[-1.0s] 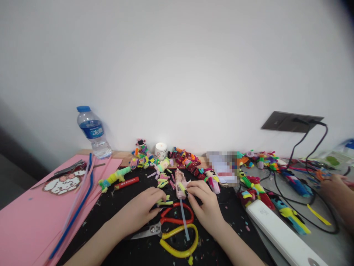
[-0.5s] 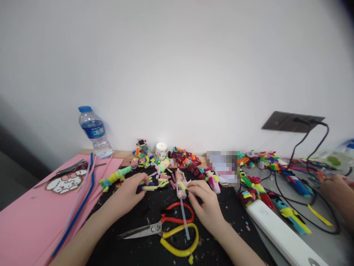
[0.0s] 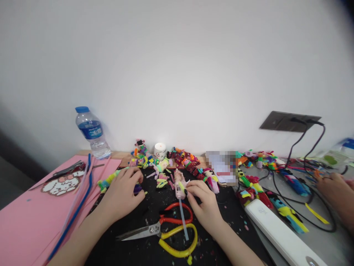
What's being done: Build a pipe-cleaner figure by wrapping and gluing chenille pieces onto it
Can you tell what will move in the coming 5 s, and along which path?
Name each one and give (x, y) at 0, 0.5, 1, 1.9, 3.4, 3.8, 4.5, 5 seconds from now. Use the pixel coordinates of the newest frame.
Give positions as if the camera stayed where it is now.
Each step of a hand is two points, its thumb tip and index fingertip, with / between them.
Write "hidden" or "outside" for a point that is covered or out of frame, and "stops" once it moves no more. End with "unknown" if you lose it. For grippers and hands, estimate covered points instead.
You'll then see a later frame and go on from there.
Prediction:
small yellow and black pipe-cleaner figure: (183, 188) (183, 188) (184, 187) (183, 187) (181, 191) (183, 193) (179, 199) (179, 201)
left hand: (142, 189)/(143, 186) (164, 208)/(170, 212) (144, 180)/(149, 180) (136, 182)/(143, 181) (145, 177)/(149, 176) (156, 189)/(162, 186) (165, 207)/(174, 200) (169, 210)/(177, 203)
right hand: (191, 192)/(185, 194) (191, 192)/(185, 194) (191, 192)/(185, 194) (190, 193)/(184, 194) (189, 194)/(183, 196) (190, 193)/(183, 192) (181, 204)/(176, 197) (181, 205)/(176, 204)

